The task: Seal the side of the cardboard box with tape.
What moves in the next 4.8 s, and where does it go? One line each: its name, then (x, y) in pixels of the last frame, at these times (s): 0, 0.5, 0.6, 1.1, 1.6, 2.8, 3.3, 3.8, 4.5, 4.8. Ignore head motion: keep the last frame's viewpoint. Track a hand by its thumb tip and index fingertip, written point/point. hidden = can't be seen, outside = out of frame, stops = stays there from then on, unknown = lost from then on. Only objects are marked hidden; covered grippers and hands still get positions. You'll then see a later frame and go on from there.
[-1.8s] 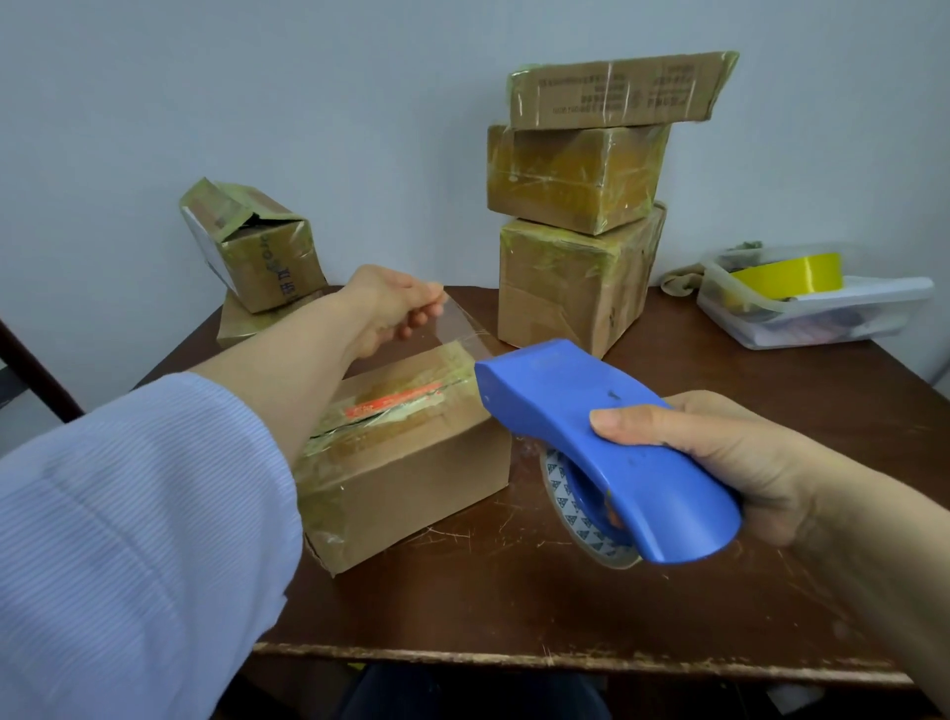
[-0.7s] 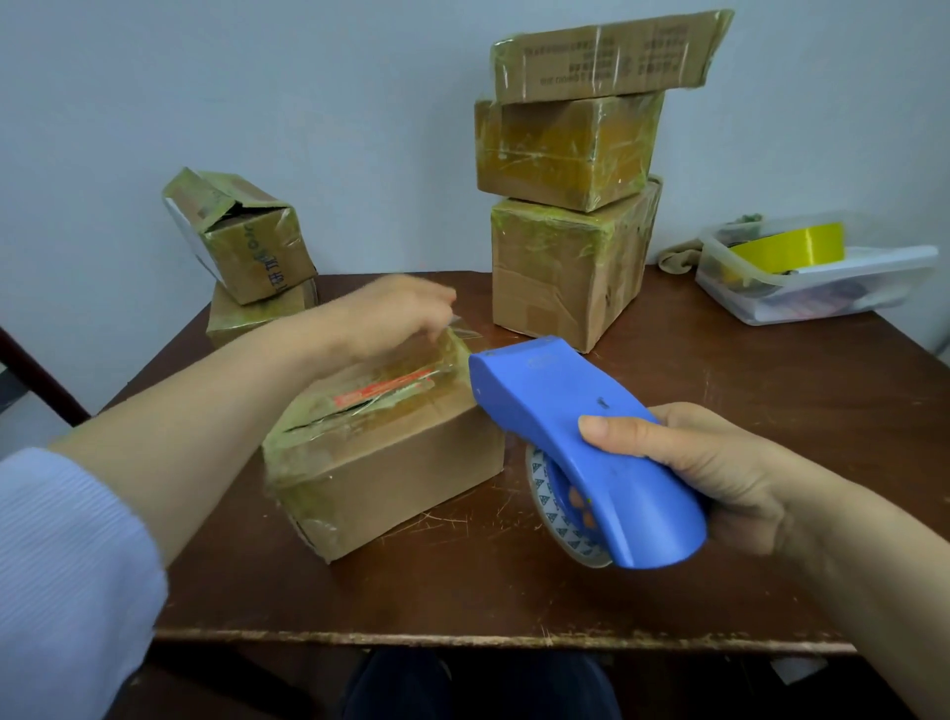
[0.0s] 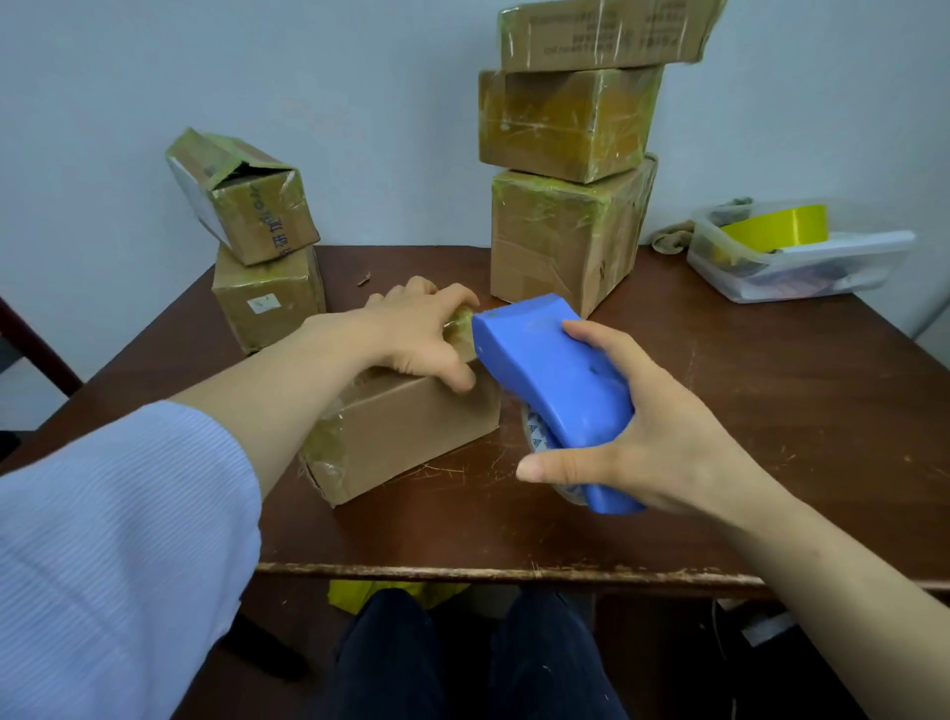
blue tape dispenser with clear tape: (561, 393) (551, 381) (550, 381) (575, 422) (578, 419) (615, 356) stops
left hand: (468, 386)/(482, 305) (469, 383)/(479, 308) (468, 384)/(478, 307) (475, 390)/(478, 305) (514, 342)/(475, 295) (456, 318)/(423, 299) (404, 312)/(401, 321) (390, 276)/(358, 324) (416, 285)/(382, 341) (397, 277)/(404, 289)
right hand: (518, 476)/(552, 319) (514, 472)/(561, 317) (518, 481)/(559, 317) (563, 500)/(552, 349) (528, 436)/(516, 370) (522, 359)/(524, 402) (467, 300)/(484, 336) (460, 273)/(487, 327) (443, 286)/(483, 323) (454, 278)/(488, 328)

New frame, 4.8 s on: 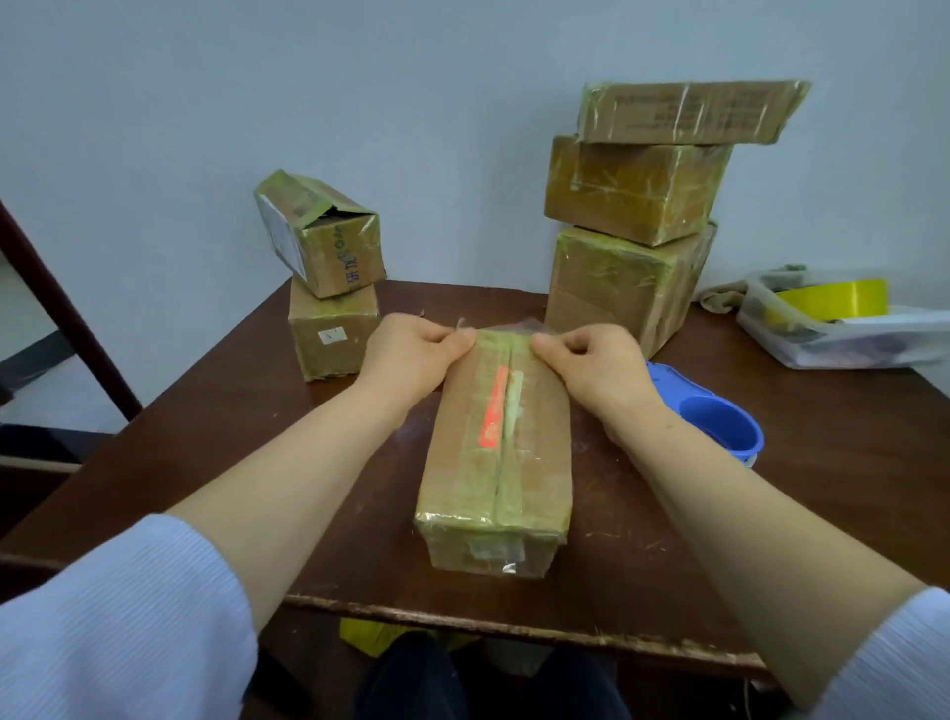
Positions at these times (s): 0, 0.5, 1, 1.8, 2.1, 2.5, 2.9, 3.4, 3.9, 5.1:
blue tape dispenser with clear tape: (701, 417) (701, 417) (701, 417) (701, 417) (701, 417) (701, 417) (701, 417) (701, 417) (701, 417) (671, 437)
cardboard box with orange strip: (496, 450) (478, 385) (481, 389) (478, 386) (480, 388) (474, 389) (480, 390) (478, 392) (479, 395) (460, 444)
left hand: (477, 326)/(481, 336) (450, 362)/(431, 329) (456, 328)/(443, 334) (473, 312)/(454, 328) (437, 311)/(444, 328) (429, 278)/(412, 349) (439, 271)/(402, 333) (445, 305)/(429, 356) (443, 312)/(425, 301) (531, 453)/(501, 338)
right hand: (530, 330)/(557, 380) (507, 349)/(531, 321) (519, 326)/(541, 322) (488, 323)/(532, 317) (528, 313)/(537, 296) (510, 316)/(512, 319) (525, 313)/(514, 306) (513, 328)/(514, 311) (539, 346)/(545, 310) (639, 402)/(672, 374)

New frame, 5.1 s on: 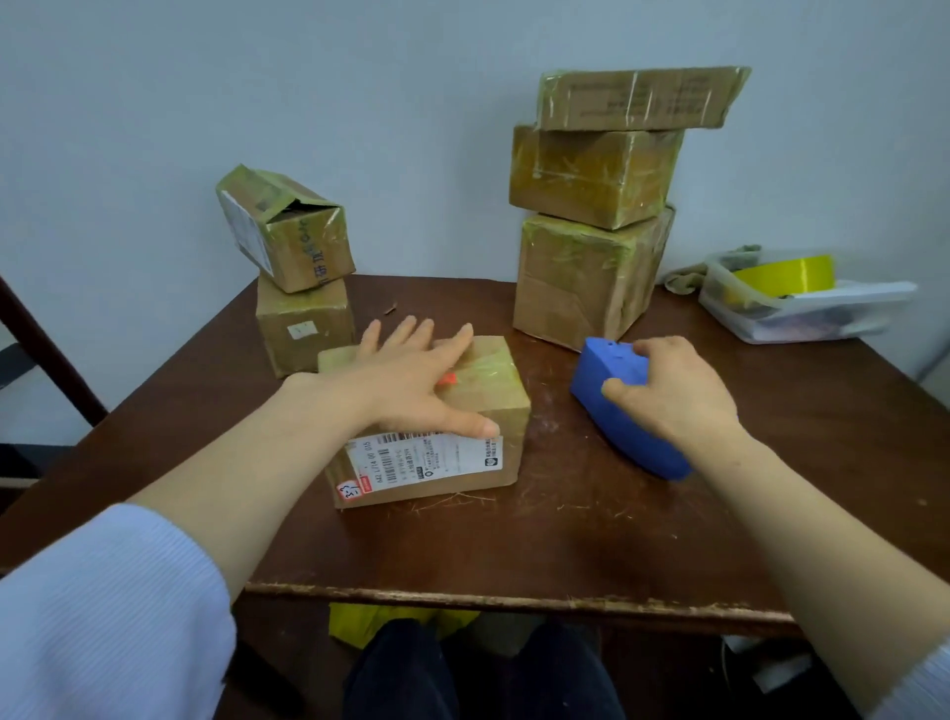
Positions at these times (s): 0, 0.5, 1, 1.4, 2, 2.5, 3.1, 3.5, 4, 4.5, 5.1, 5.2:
blue tape dispenser with clear tape: (631, 408) (640, 396) (687, 355) (695, 371) (675, 395) (679, 387) (652, 434) (637, 433) (634, 437) (626, 448) (653, 514) (669, 542)
cardboard box with orange strip: (427, 423) (457, 440) (457, 440) (457, 440) (457, 440) (457, 440) (457, 440) (457, 440) (456, 434) (456, 438) stops
left hand: (499, 430)/(469, 324) (536, 335)/(469, 299) (553, 262)/(565, 342) (586, 265)/(583, 308) (552, 326)/(570, 310) (529, 315)/(538, 298) (507, 287)/(504, 301) (497, 302)/(492, 312) (482, 324)/(430, 309) (501, 447)/(508, 329) (498, 434)/(513, 321) (499, 434)/(512, 321)
right hand: (603, 379)/(634, 352) (614, 403)/(664, 414) (714, 321)/(689, 334) (747, 366)/(685, 361) (730, 394)/(638, 405) (686, 362)/(635, 386) (633, 442)/(611, 464) (621, 444)/(605, 464) (610, 455)/(601, 462) (606, 455)/(586, 460) (630, 534)/(622, 531) (666, 538)/(648, 566)

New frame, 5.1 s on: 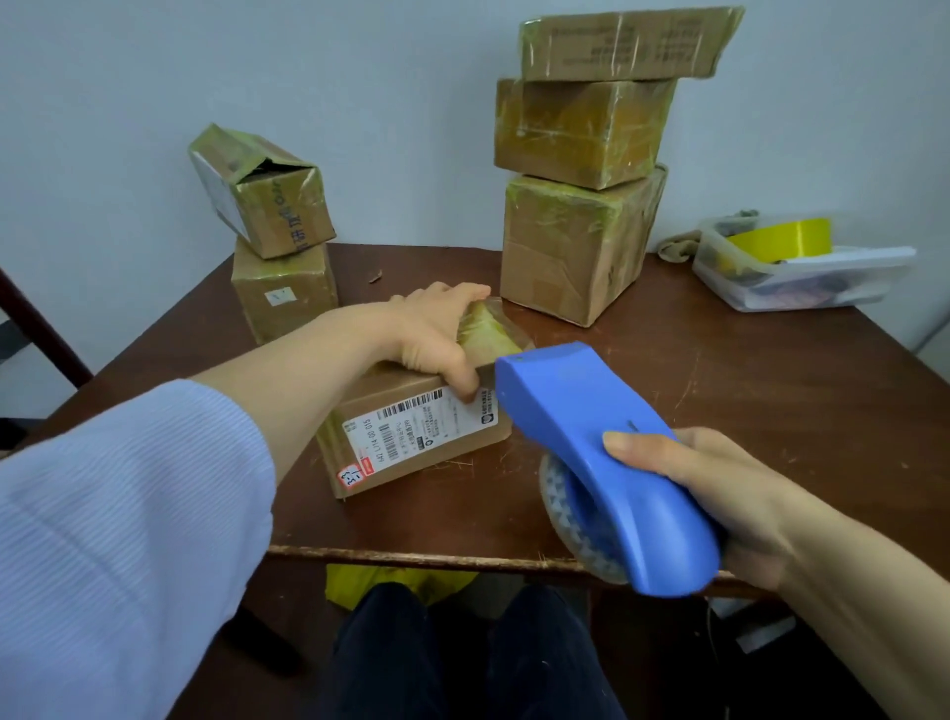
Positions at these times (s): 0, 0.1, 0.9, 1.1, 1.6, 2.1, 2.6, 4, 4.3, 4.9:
blue tape dispenser with clear tape: (606, 468) (621, 497) (572, 451) (555, 463) (647, 371) (638, 358) stops
cardboard box with orange strip: (419, 401) (418, 404) (409, 409) (405, 412) (419, 409) (408, 405) (422, 428) (394, 306) (416, 316) (435, 318)
left hand: (472, 398)/(490, 285) (473, 399)/(489, 285) (518, 368)/(485, 293) (513, 390)/(484, 296) (537, 386)/(468, 268) (469, 332)/(443, 304) (461, 295)/(425, 326) (421, 296)/(400, 289) (435, 293)/(383, 250) (454, 296)/(382, 234)
right hand: (589, 491)/(586, 490) (625, 494)/(608, 523) (562, 383)/(563, 435) (549, 398)/(557, 451) (613, 398)/(668, 396) (502, 352)/(498, 387) (502, 334)/(497, 346) (486, 261)/(495, 280) (500, 271)/(536, 251) (484, 274)/(507, 308)

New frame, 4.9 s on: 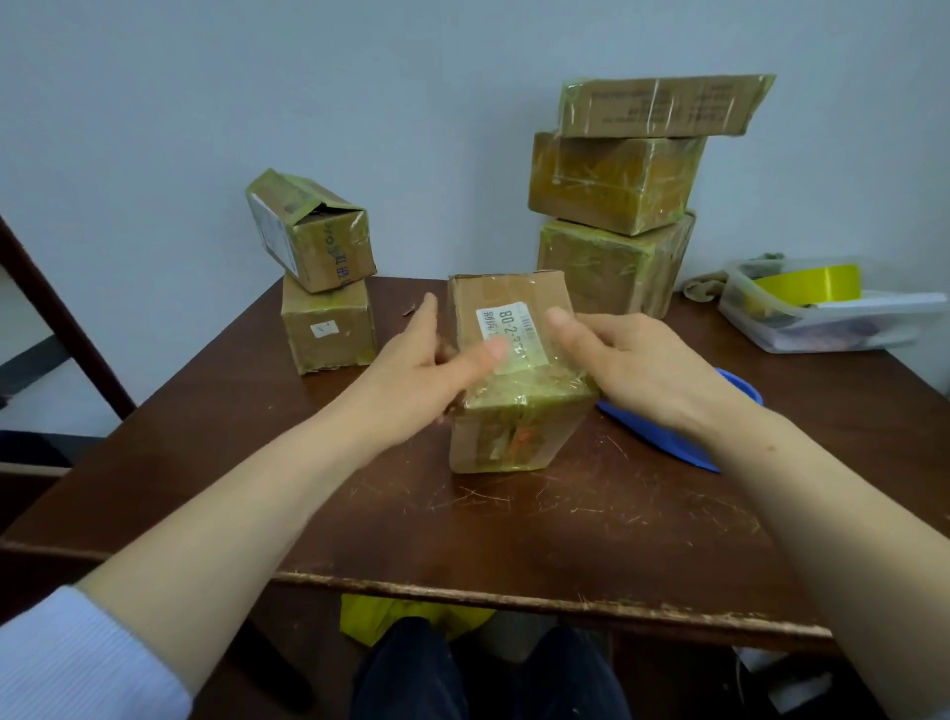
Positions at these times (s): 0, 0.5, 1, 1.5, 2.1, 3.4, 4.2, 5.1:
cardboard box with orange strip: (517, 371) (513, 368) (496, 362) (506, 363) (535, 354) (468, 394) (474, 377) (467, 284)
left hand: (507, 340)/(435, 277) (524, 383)/(489, 285) (496, 368)/(499, 337) (482, 354)/(485, 314) (455, 273)/(456, 264) (438, 343)/(446, 318) (436, 322)/(423, 311) (433, 303)/(438, 259)
right hand: (537, 321)/(552, 349) (525, 369)/(519, 339) (517, 360)/(504, 313) (550, 351)/(543, 327) (518, 315)/(557, 231) (465, 431)/(465, 329) (501, 405)/(482, 351) (487, 323)/(474, 261)

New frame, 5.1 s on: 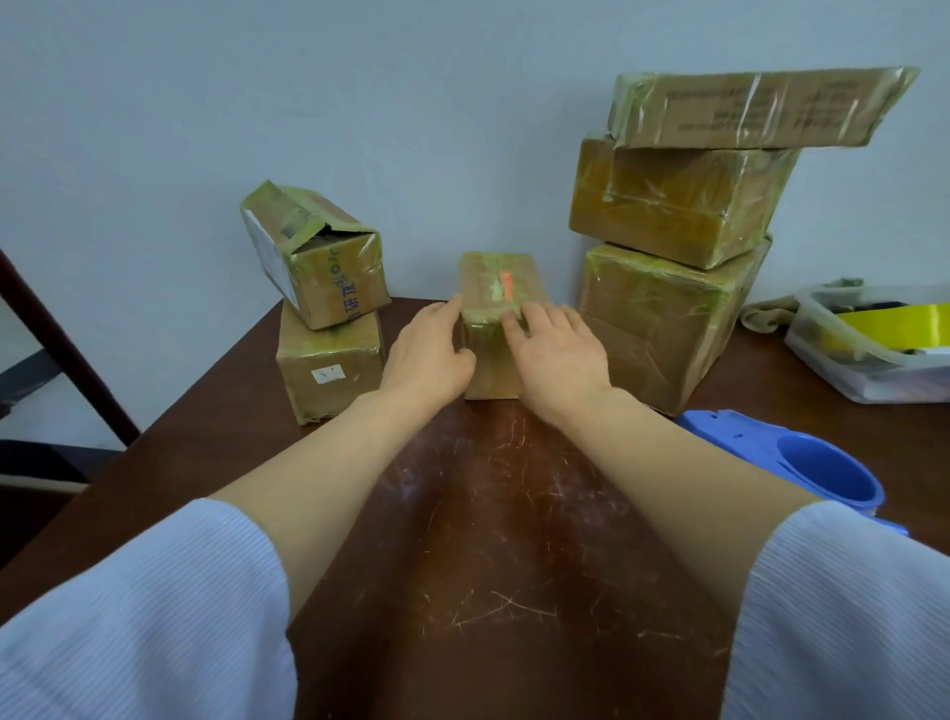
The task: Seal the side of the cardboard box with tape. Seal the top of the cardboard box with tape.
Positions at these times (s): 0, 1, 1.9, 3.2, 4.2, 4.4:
blue tape dispenser with clear tape: (787, 468) (787, 468) (787, 468) (753, 486) (848, 409) (828, 420)
cardboard box with orange strip: (497, 322) (501, 303) stops
cardboard box with loose flaps: (315, 255) (302, 250) (423, 417) (537, 545) (544, 559) (544, 559)
left hand: (458, 348)/(463, 293) (315, 248)/(295, 211) (513, 519)/(457, 360) (554, 490)/(541, 412) (562, 320)/(591, 363) (615, 287)/(660, 405)
right hand: (522, 371)/(507, 296) (357, 231)/(356, 215) (562, 374)/(535, 358) (727, 501)/(798, 492) (920, 336)/(894, 394) (919, 355)/(857, 406)

